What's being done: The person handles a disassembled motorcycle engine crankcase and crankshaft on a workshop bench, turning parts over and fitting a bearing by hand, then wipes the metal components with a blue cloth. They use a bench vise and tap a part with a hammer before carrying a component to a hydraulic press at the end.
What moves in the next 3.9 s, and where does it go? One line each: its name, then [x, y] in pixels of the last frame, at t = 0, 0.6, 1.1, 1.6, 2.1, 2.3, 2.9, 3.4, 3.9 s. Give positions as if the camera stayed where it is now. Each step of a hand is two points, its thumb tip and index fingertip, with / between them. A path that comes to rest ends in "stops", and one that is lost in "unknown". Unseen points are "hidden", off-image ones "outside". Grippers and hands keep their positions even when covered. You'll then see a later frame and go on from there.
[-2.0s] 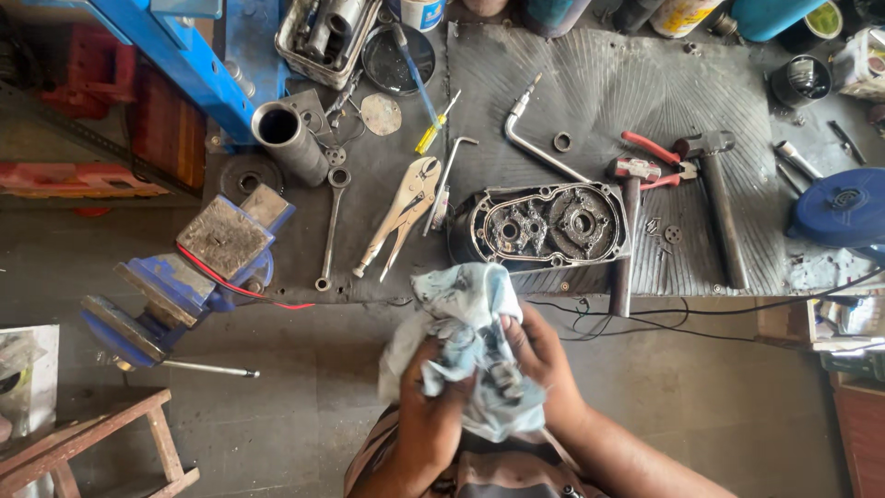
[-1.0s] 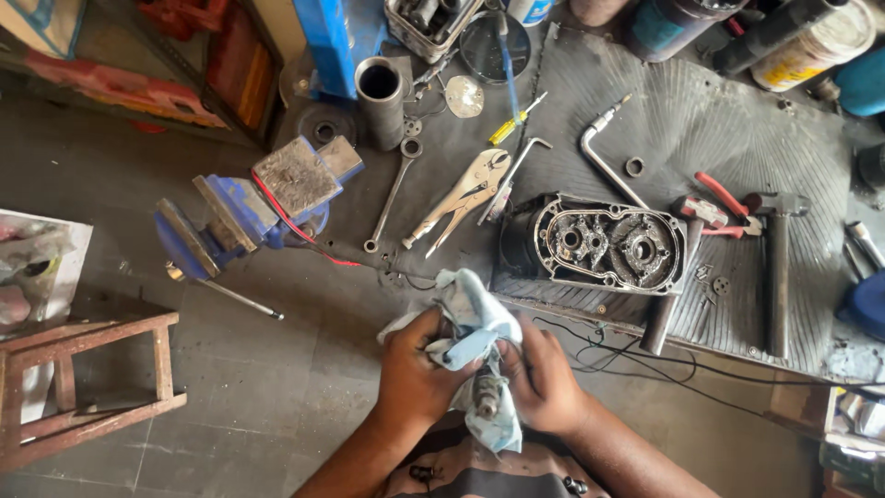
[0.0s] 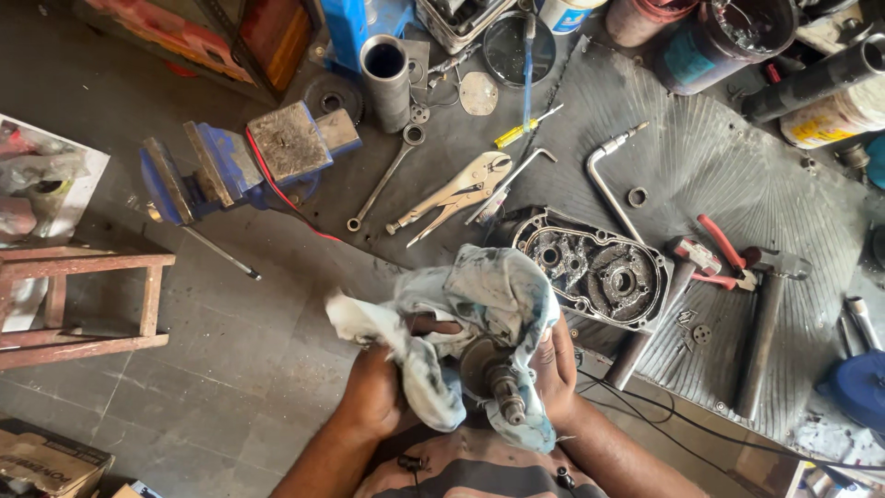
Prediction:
light blue cloth: [470, 318] [447, 318] [426, 300] [485, 295] [434, 282] [420, 284] [433, 355] [450, 325] [428, 331]
steel crankshaft: [495, 378] [449, 353] [412, 331] [379, 326] [375, 307] [413, 314] [449, 355] [438, 365] [443, 360]
left hand: [403, 331]/[437, 322] [428, 320]/[430, 309] [400, 324]/[405, 303] [358, 311]/[362, 294] [331, 303]/[368, 294] [383, 318]/[401, 287] [421, 327]/[420, 323] [417, 335]/[425, 323] [417, 340]/[427, 321]
right hand: [540, 336]/[525, 297] [485, 344]/[492, 307] [466, 339]/[460, 301] [590, 278]/[600, 250] [525, 276]/[478, 263] [456, 314]/[441, 274] [456, 322]/[452, 304] [530, 303]/[524, 285] [465, 351]/[456, 313]

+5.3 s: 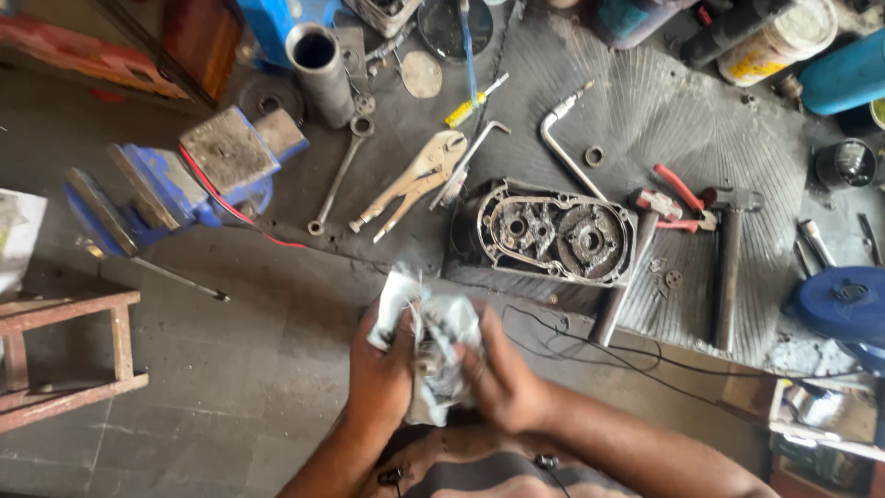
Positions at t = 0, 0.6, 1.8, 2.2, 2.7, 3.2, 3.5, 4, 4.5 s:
light blue cloth: [431, 339] [388, 312] [436, 348] [415, 336] [440, 319] [509, 295] [570, 288] [626, 296] [705, 313]
steel crankshaft: [429, 357] [493, 334] [432, 342] [414, 328] [426, 344] [452, 313] [563, 295] [622, 308] [722, 323]
left hand: [421, 316]/[427, 301] [258, 285]/[296, 261] [422, 352]/[415, 315] [418, 344]/[418, 314] [426, 300]/[430, 291] [454, 270]/[478, 269] [561, 299]/[545, 268] [619, 311]/[601, 279] [609, 302]/[573, 282]
right hand: [461, 351]/[460, 304] [518, 317]/[517, 273] [459, 337]/[445, 295] [447, 351]/[445, 300] [463, 376]/[467, 299] [490, 356]/[510, 300] [588, 294]/[584, 265] [641, 291]/[625, 262] [769, 311]/[737, 278]

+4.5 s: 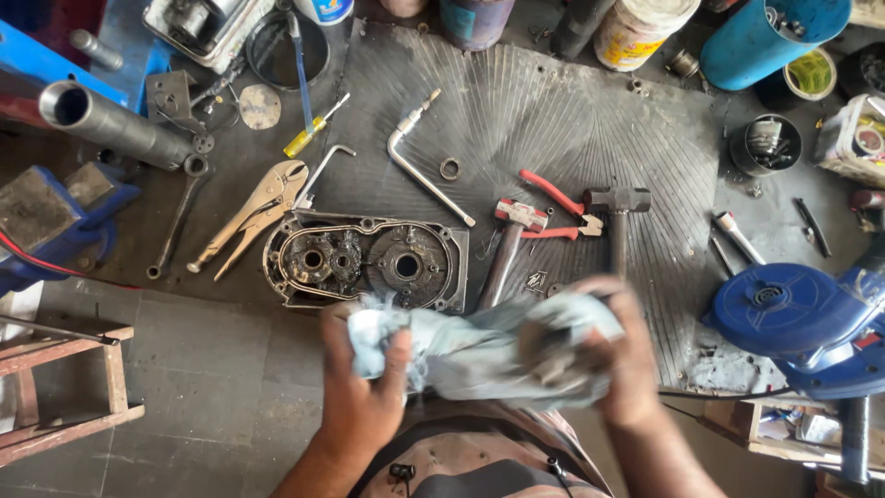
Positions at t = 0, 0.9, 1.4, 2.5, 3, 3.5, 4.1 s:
light blue cloth: [470, 353] [726, 302] [672, 306] [700, 283] stops
steel crankshaft: [556, 353] [860, 277] [659, 268] hidden hidden hidden hidden
small bearing ring: [449, 169] [449, 169] [449, 169] [453, 175] [483, 178] [530, 217] [521, 244]
small perforated metal disc: [557, 290] [567, 314] [574, 329] hidden hidden hidden hidden
left hand: [411, 338]/[380, 316] [561, 302]/[563, 290] [570, 333]/[574, 316] [171, 271]/[147, 255] outside [45, 200]/[16, 190] [66, 216]/[76, 208]
right hand: [597, 337]/[582, 297] [874, 290]/outside [706, 250]/[740, 221] [459, 196]/[447, 167] [483, 193]/[483, 163] [523, 231]/[543, 206] [515, 264]/[533, 233]

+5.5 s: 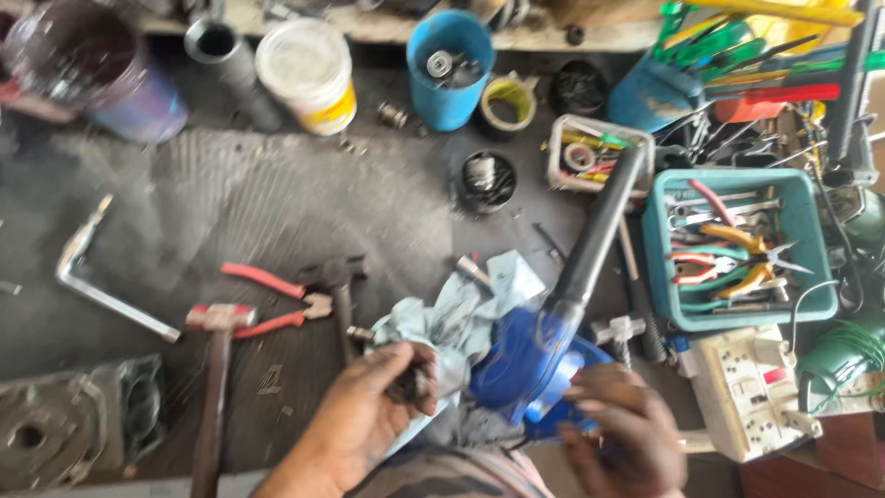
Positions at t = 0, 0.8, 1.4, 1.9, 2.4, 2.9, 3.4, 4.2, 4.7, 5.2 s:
left hand: [402, 348]/[428, 359] [592, 88]/[590, 87] [435, 408]/[438, 346] outside outside outside outside outside outside unknown
right hand: [563, 417]/[590, 402] [663, 394]/[686, 388] [673, 391]/[663, 364] outside/[241, 487] outside outside outside outside outside outside

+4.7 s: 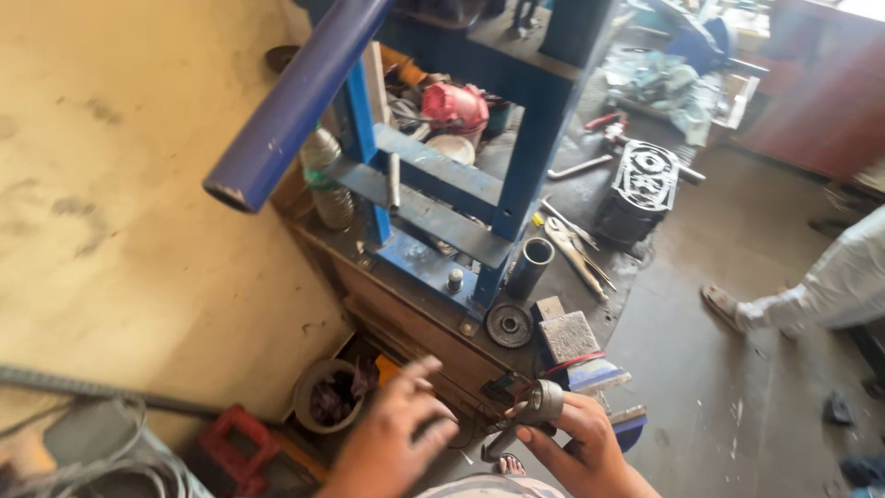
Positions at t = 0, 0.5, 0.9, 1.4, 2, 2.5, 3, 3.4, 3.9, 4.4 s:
steel connecting rod: [523, 421] [576, 467] [641, 430] [620, 387] [559, 384] [537, 353] [430, 374] [378, 421] [273, 240] [324, 215]
hollow steel tube: [530, 267] [530, 267] [530, 267] [530, 267] [530, 267] [530, 267] [530, 266] [595, 257] [448, 169] [434, 131]
left hand: [457, 428]/[448, 413] [359, 108]/[353, 83] outside [408, 28]/outside [522, 414]/[525, 373] [526, 401]/[522, 375] [433, 395]/[440, 393] [377, 435]/[374, 414] [294, 260]/[304, 240] [332, 244]/[338, 225]
right hand: [521, 433]/[518, 414] [581, 468]/[581, 454] [592, 425]/[592, 414] [592, 397]/[591, 385] [552, 394]/[550, 378] [535, 370]/[532, 369] [522, 281]/[534, 234] [579, 274]/[596, 233] [403, 194]/[434, 142] [403, 120]/[429, 105]

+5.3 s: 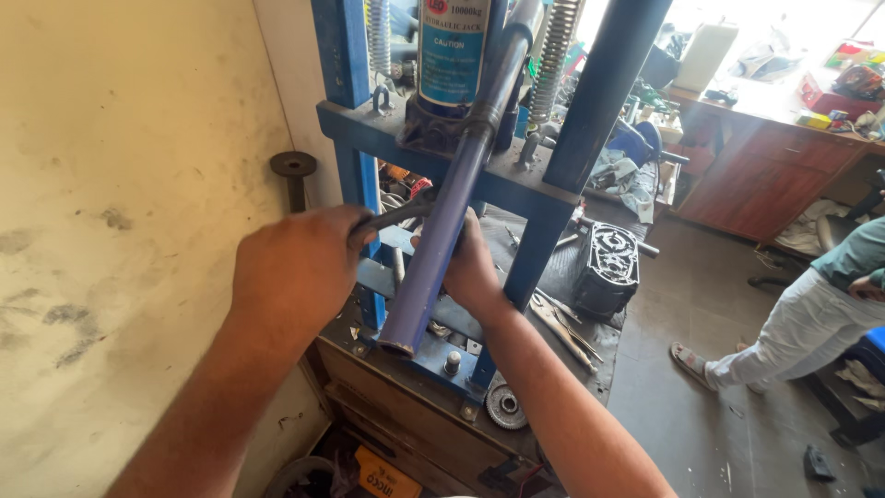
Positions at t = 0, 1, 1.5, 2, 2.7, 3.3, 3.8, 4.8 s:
steel connecting rod: [390, 217] [487, 376] [492, 413] [514, 443] [570, 465] [543, 492] [547, 478] outside
left hand: [363, 234]/[356, 228] [407, 128]/[394, 116] [421, 155]/[400, 166] [412, 480]/[385, 456] [469, 401]/[453, 387] outside/[536, 469] outside/[528, 463] outside
right hand: [415, 246]/[442, 209] [476, 365]/[466, 370] [478, 418]/[468, 410] [500, 451]/[493, 445] [553, 470]/[544, 463] [561, 496]/[544, 460] [548, 472]/[539, 446] outside/[531, 475]

